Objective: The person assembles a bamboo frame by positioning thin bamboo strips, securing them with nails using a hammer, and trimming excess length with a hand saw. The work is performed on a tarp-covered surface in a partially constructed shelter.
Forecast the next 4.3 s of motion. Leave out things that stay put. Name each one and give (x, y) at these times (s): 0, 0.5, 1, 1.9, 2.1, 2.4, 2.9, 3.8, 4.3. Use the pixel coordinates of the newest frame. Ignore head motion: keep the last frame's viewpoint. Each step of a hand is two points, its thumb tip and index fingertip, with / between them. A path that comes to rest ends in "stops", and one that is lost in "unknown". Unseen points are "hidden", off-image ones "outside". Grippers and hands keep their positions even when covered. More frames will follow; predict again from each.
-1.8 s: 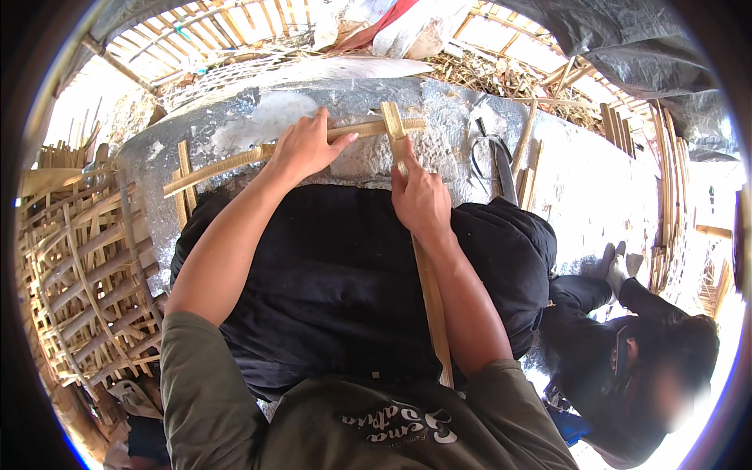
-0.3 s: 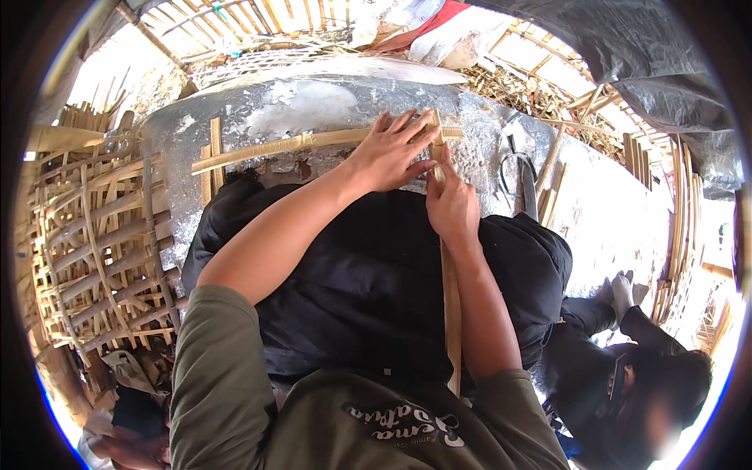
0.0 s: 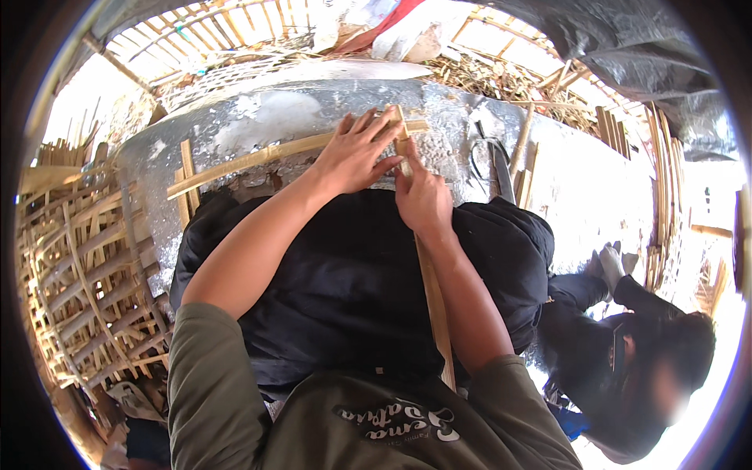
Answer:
long straight bamboo strip: (422, 249) (418, 252) (418, 255) (407, 246) stops
left hand: (394, 159)/(402, 123) (392, 171)/(415, 149) (392, 174)/(413, 155) (390, 179)/(402, 151) (392, 180)/(402, 151) unknown
right hand: (400, 174)/(414, 140) (395, 179)/(447, 142) (390, 182)/(444, 142) (557, 220)/(560, 216) (547, 222)/(551, 218) (544, 223)/(548, 216) (542, 222)/(548, 218) (550, 221)/(554, 218) (559, 219)/(560, 217)

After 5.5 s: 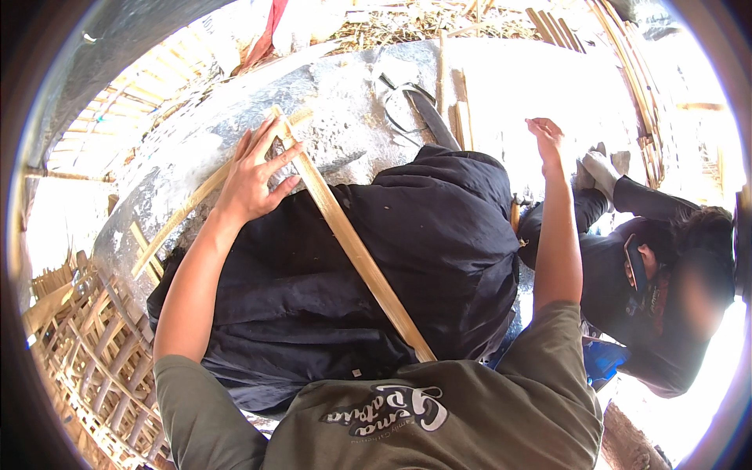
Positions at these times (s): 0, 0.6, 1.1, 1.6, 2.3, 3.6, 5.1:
left hand: (298, 178)/(302, 145) (303, 175)/(308, 144) (304, 173)/(310, 143) (306, 171)/(314, 144) (307, 171)/(312, 147) (308, 171)/(310, 146) (269, 129)/(268, 114)
right hand: (525, 121)/(527, 121) (480, 85)/(474, 76) (303, 106)/(298, 101) (293, 109)/(289, 107) (289, 111)/(288, 111) (292, 116)/(288, 110) (291, 118)/(292, 113)

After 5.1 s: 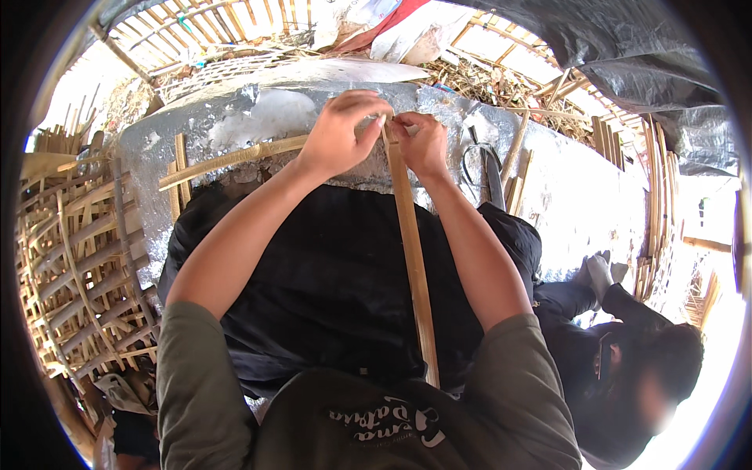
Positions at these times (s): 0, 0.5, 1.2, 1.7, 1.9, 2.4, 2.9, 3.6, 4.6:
right hand: (393, 124)/(395, 121) (397, 126)/(398, 121) (397, 130)/(403, 115) (410, 113)/(428, 99) (396, 145)/(416, 128) (387, 216)/(406, 170) (398, 206)/(407, 167) stops

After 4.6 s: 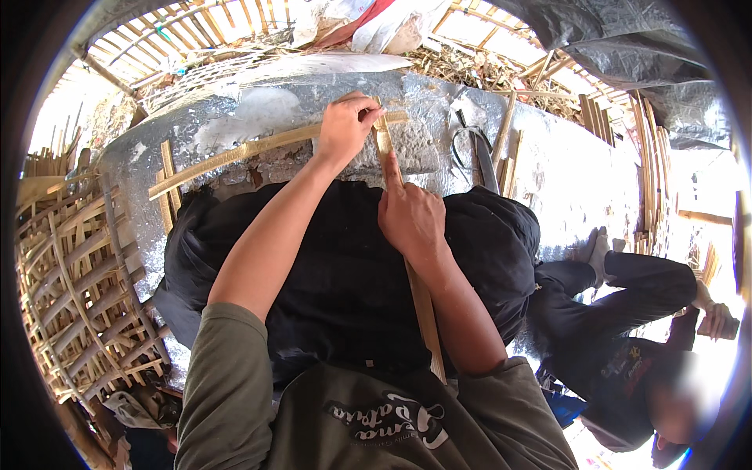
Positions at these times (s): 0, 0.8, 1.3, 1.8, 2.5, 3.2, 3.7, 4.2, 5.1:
hammer with wooden handle: hidden hidden (523, 267) (520, 268) (552, 272) (461, 112) (415, 103) (413, 116) (412, 114)
right hand: (389, 197)/(396, 155) (530, 274)/(525, 268) (508, 294)/(512, 284) (507, 315)/(509, 306) (540, 294)/(541, 291) (479, 146)/(477, 142) (433, 124)/(436, 119) (433, 133)/(437, 128) (427, 134)/(433, 128)

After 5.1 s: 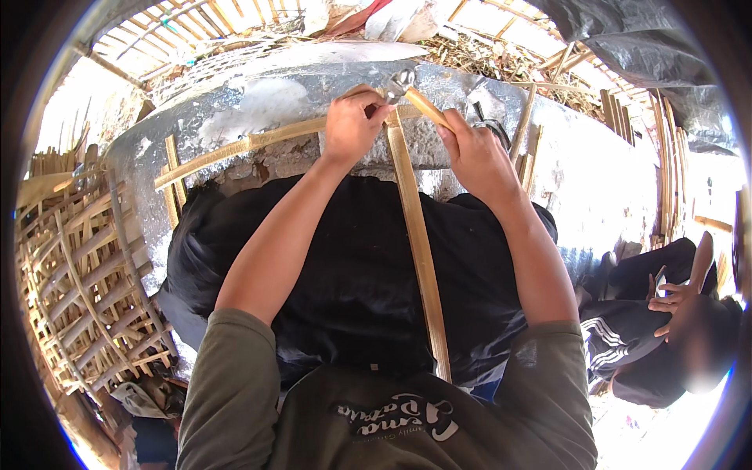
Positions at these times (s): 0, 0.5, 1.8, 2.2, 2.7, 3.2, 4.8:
hammer with wooden handle: (425, 106) (424, 101) (438, 94) (443, 88) (446, 93) (447, 93) (428, 115)
left hand: (392, 107)/(383, 108) (393, 106)/(383, 107) (395, 106)/(385, 106) (396, 106)/(387, 106) (398, 112)/(389, 109) (396, 109)/(384, 79) (414, 149)/(391, 93)
right hand: (441, 128)/(448, 122) (442, 125)/(447, 126) (453, 123)/(461, 122) (456, 120)/(464, 122) (461, 117)/(469, 123) (460, 117)/(469, 124) (404, 156)/(449, 128)

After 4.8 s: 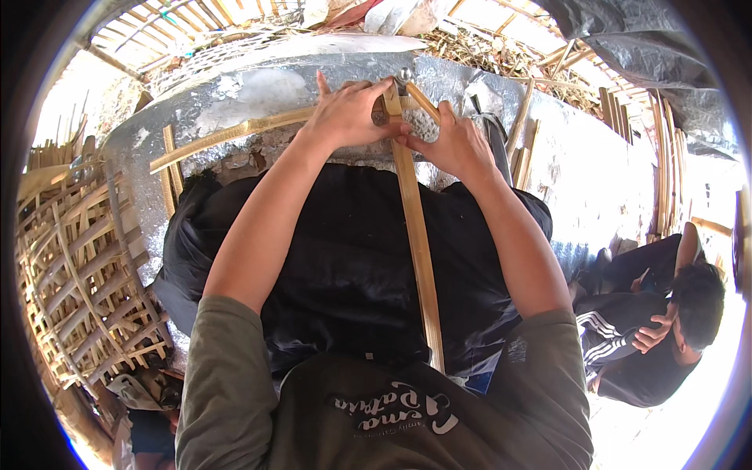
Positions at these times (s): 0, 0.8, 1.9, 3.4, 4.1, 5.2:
hammer with wooden handle: (424, 102) (427, 100) (435, 87) (437, 88) (433, 89) (468, 84)
right hand: (400, 142)/(444, 116) (401, 132)/(446, 116) (450, 101)/(459, 100) (454, 101)/(459, 95) (455, 101)/(459, 101) (462, 103)/(469, 99)

